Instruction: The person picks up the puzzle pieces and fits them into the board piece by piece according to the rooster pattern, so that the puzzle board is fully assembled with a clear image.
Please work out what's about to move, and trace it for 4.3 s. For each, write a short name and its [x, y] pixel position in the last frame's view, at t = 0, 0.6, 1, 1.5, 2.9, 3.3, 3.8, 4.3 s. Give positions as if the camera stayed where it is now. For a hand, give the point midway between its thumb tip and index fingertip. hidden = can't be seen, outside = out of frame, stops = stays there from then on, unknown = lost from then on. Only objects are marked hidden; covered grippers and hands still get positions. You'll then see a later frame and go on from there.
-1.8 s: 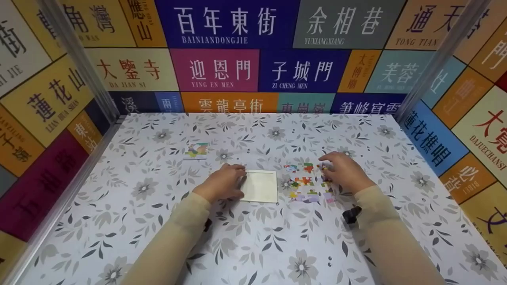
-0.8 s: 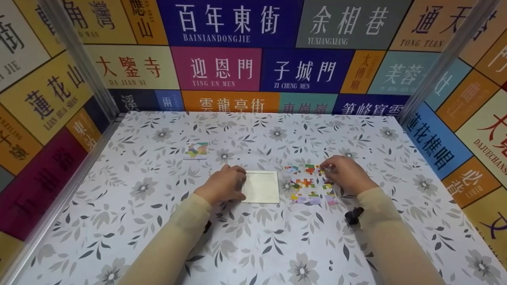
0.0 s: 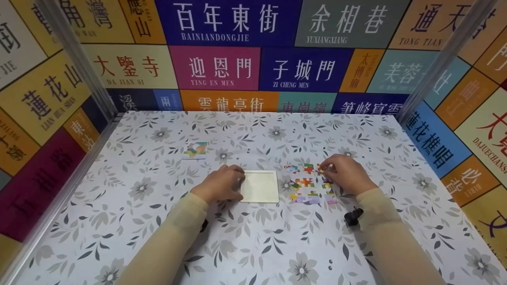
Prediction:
purple, red and yellow puzzle piece: [323, 168] [306, 170] [291, 172] [274, 176] [250, 177] stops
right hand: [326, 167] [310, 168] [296, 171] [281, 175] [258, 175] [256, 173] [264, 173] [275, 171]

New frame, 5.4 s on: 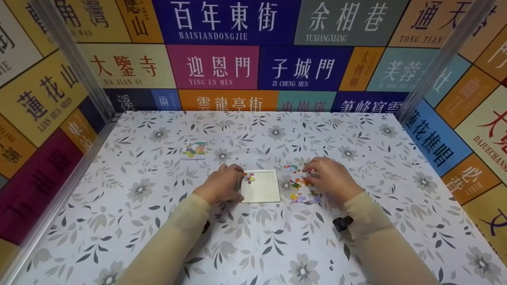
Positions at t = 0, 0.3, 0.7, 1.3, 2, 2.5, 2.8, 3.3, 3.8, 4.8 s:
right hand: [309, 172] [316, 172] [327, 172] [333, 179] [332, 180] [332, 180] [332, 179] [332, 179] [330, 179] [312, 170]

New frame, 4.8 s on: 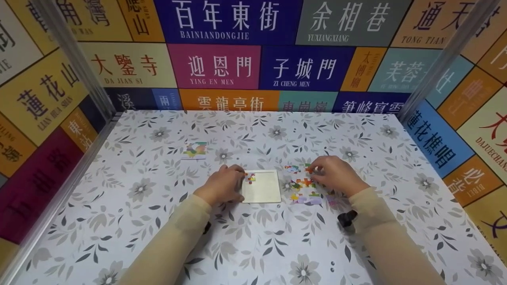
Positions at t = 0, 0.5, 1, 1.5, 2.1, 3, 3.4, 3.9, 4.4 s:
light blue and red puzzle piece: [292, 169] [292, 169] [293, 168] [293, 168] [291, 168] [265, 175] [260, 176] stops
right hand: [313, 171] [302, 167] [299, 168] [298, 168] [297, 168] [276, 173] [268, 175] [266, 176] [265, 177]

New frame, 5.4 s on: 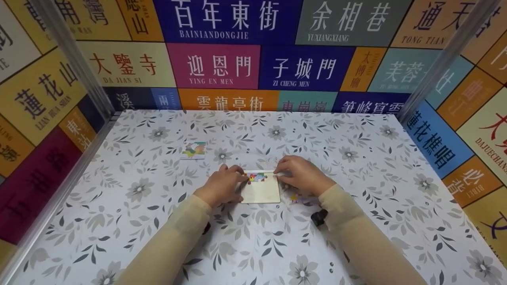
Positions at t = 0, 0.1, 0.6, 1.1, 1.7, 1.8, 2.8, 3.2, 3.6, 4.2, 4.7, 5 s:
green and orange puzzle piece: [309, 168] [309, 168] [309, 168] [309, 168] [309, 168] [309, 168] [307, 170] [300, 170] [292, 173] [283, 176] [274, 177] [269, 178]
right hand: [281, 173] [284, 173] [296, 171] [305, 167] [314, 166] [314, 166] [313, 169] [306, 169] [298, 171] [288, 174] [279, 175] [276, 176]

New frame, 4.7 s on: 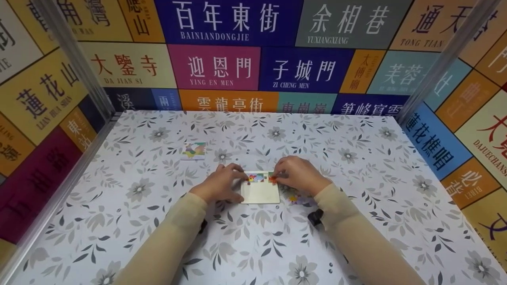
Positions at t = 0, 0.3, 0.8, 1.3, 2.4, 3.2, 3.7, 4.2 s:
right hand: [279, 176] [276, 177] [274, 177] [273, 177] [285, 175] [308, 177] [319, 176] [326, 178]

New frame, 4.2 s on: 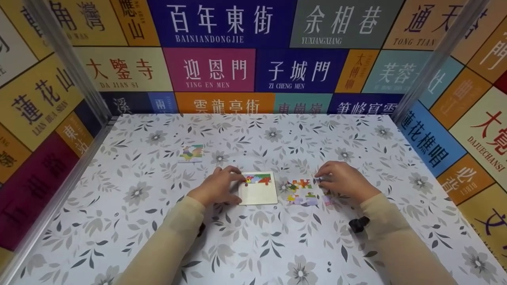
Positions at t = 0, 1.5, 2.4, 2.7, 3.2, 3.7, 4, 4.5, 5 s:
green, yellow and dark puzzle piece: hidden [319, 181] [306, 180] [297, 181] [283, 184] [272, 186] [267, 188] [258, 190] [250, 189]
right hand: [323, 177] [326, 179] [313, 176] [303, 177] [290, 180] [279, 183] [274, 184] [266, 187] [259, 185]

